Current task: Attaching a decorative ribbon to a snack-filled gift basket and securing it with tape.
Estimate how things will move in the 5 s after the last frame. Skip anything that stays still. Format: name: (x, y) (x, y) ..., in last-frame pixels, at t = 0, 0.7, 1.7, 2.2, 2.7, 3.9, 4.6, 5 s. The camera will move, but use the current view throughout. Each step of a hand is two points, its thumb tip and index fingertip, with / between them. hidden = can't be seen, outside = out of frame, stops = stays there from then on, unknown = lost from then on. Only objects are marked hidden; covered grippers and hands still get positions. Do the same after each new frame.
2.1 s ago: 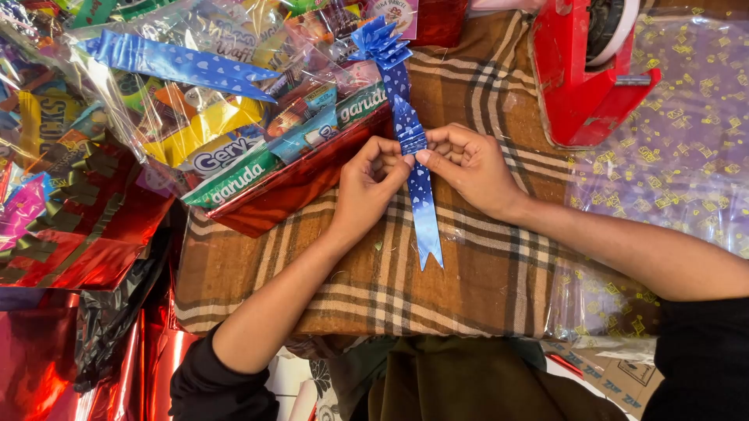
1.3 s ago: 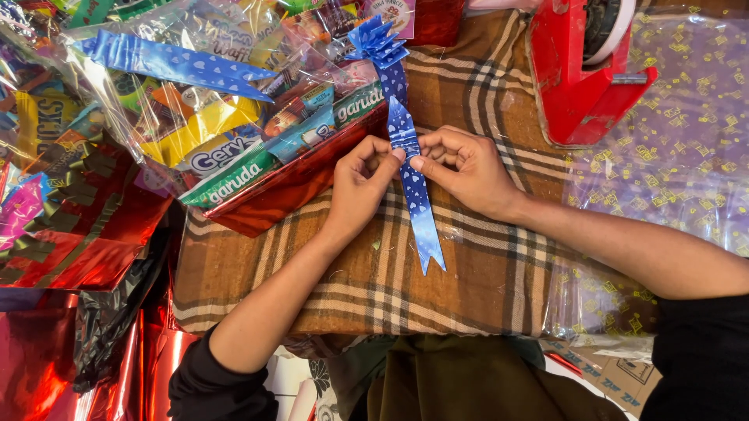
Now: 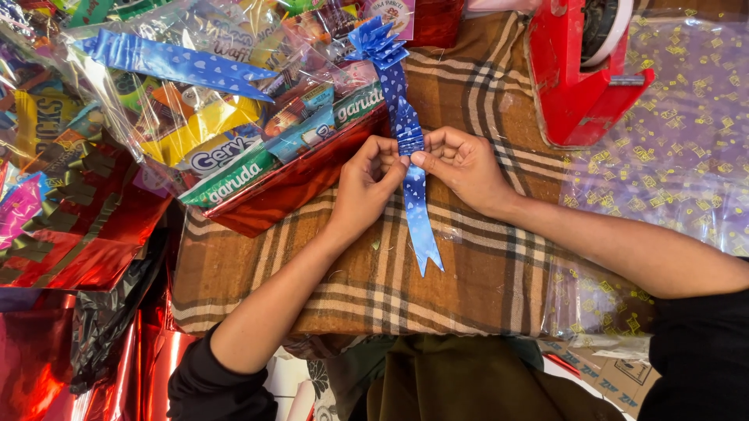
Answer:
blue heart-patterned pleated ribbon: (414, 182) (414, 182) (416, 182) (416, 182) (409, 180) (400, 173) (406, 165) (408, 158)
left hand: (407, 160)/(404, 155) (405, 159)/(407, 151) (402, 154)/(408, 150) (411, 159)/(411, 157) (405, 151)/(405, 157) (395, 142)/(392, 142) (399, 147)/(395, 147) (400, 144)/(396, 147)
right hand: (413, 159)/(413, 147) (414, 160)/(418, 148) (416, 157)/(418, 152) (416, 157)/(416, 151) (416, 159)/(413, 143) (404, 189)/(415, 189) (410, 177)/(411, 162) (419, 163)/(419, 154)

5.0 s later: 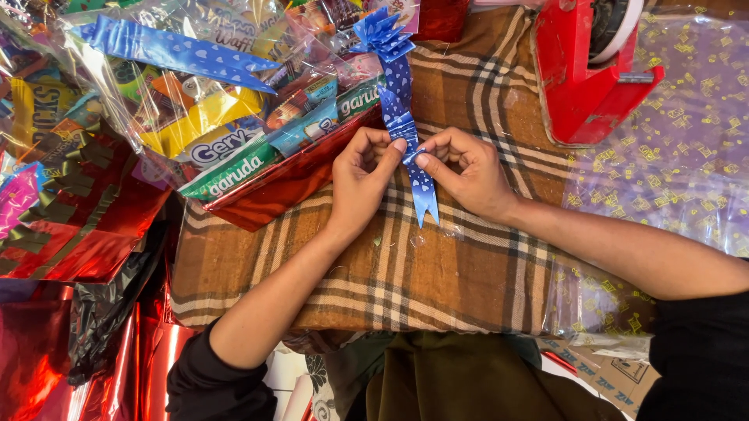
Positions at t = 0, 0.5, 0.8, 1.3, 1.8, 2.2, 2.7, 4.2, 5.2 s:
left hand: (403, 140)/(399, 142) (404, 146)/(401, 145) (410, 152)/(405, 148) stops
right hand: (422, 159)/(422, 150) (424, 155)/(428, 137) (421, 155)/(421, 139) (422, 159)/(425, 147) (424, 158)/(427, 146) (419, 155)/(415, 131) (422, 143)/(420, 132) stops

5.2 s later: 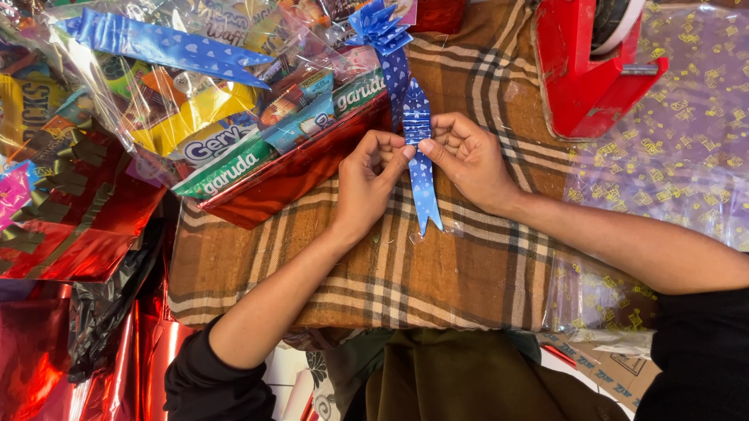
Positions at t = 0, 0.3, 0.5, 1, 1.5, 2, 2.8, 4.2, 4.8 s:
right hand: (422, 144)/(422, 125) (420, 147)/(421, 125) (422, 144)/(423, 124) (420, 147)/(418, 128) (419, 144)/(419, 128) (414, 156)/(410, 129) (417, 148)/(415, 131) (417, 156)/(419, 139) (435, 124)/(421, 123)

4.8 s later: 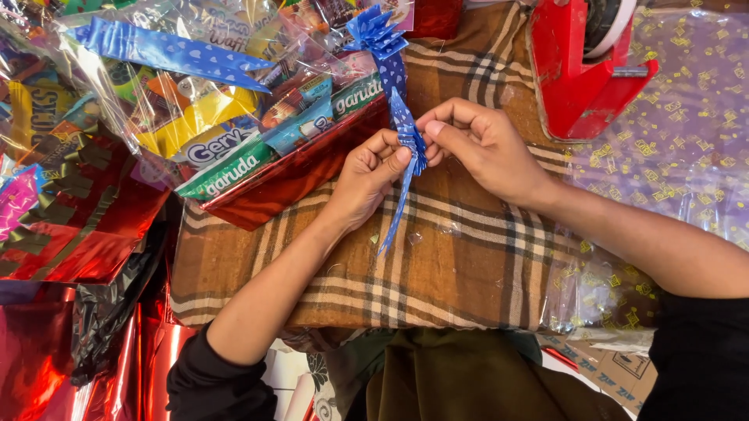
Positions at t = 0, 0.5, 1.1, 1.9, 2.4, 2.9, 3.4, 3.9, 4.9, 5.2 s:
blue heart-patterned pleated ribbon: (412, 161) (410, 161) (390, 159) (119, 169) (120, 159) (132, 153) (128, 157) (125, 156) (102, 173) (102, 169)
left hand: (408, 148)/(412, 143) (406, 145)/(407, 141) (382, 150)/(376, 141) (89, 156)/(95, 154) (88, 144)/(100, 144) (90, 142)/(101, 146) (95, 145)/(106, 147) (88, 139)/(105, 139) (74, 141)/(86, 148) (68, 143)/(87, 155)
right hand: (432, 124)/(419, 123) (427, 130)/(419, 125) (393, 143)/(396, 125) (132, 173)/(98, 140) (141, 166)/(95, 144) (180, 151)/(145, 147) (165, 166)/(123, 154) (137, 157)/(97, 122) (109, 193)/(86, 164) (130, 186)/(91, 160)

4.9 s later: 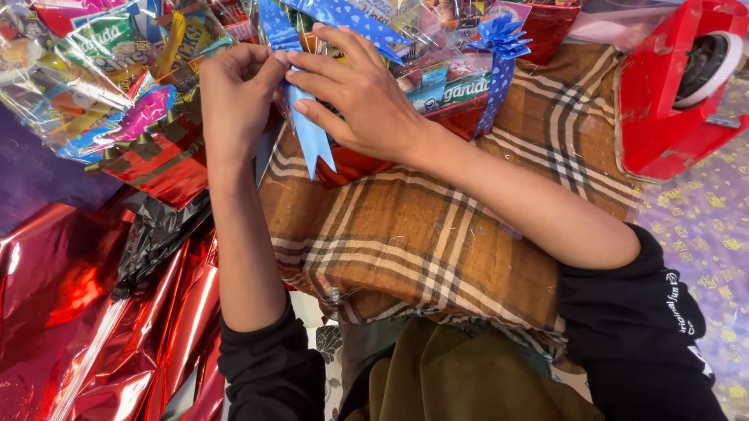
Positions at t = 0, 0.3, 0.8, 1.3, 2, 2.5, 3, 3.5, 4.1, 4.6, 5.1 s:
blue heart-patterned pleated ribbon: (295, 87) (293, 84) (294, 84) (295, 84) (297, 87) (303, 88) (304, 87) (302, 83) (303, 75) (303, 68) (301, 76)
left hand: (284, 56)/(285, 65) (279, 56)/(284, 70) (276, 51)/(283, 64) (263, 44)/(277, 72) (270, 41)/(265, 66) (286, 81)/(291, 42) (301, 95)/(286, 47) (295, 75)/(272, 29) (293, 64)/(269, 24) (291, 62)/(268, 22) (286, 63)/(273, 29)
right hand: (300, 103)/(292, 75) (308, 104)/(292, 74) (313, 105)/(298, 80) (307, 99)/(298, 85) (307, 89)/(297, 75) (313, 92)/(299, 71) (312, 87)/(301, 59) (304, 66)/(284, 29) (299, 53)/(272, 20) (323, 49)/(304, 25) (401, 79)/(389, 79)

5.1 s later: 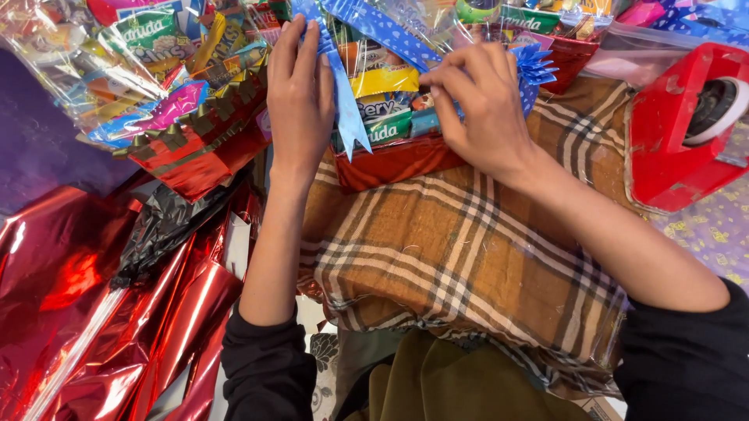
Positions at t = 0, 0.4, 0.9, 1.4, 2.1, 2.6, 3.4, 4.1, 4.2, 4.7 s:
blue heart-patterned pleated ribbon: (337, 72) (336, 69) (329, 68) (334, 67) (330, 70) (392, 108) (383, 112) stops
red cellophane-wrapped snack gift basket: (403, 88) (403, 88) (403, 88) (403, 88) (406, 87) (432, 106) stops
left hand: (324, 59)/(317, 25) (324, 56)/(316, 21) (325, 58)/(311, 19) (327, 56)/(307, 20) (320, 59)/(296, 24) (385, 100)/(354, 66) (373, 104)/(342, 65) (373, 115)/(352, 74) stops
right hand: (436, 83)/(425, 82) (376, 76)/(359, 50) (333, 45)/(325, 14) (377, 98)/(367, 81) (520, 115)/(523, 90) (550, 95)/(540, 76) (394, 120)/(375, 98) (390, 122)/(366, 101) stops

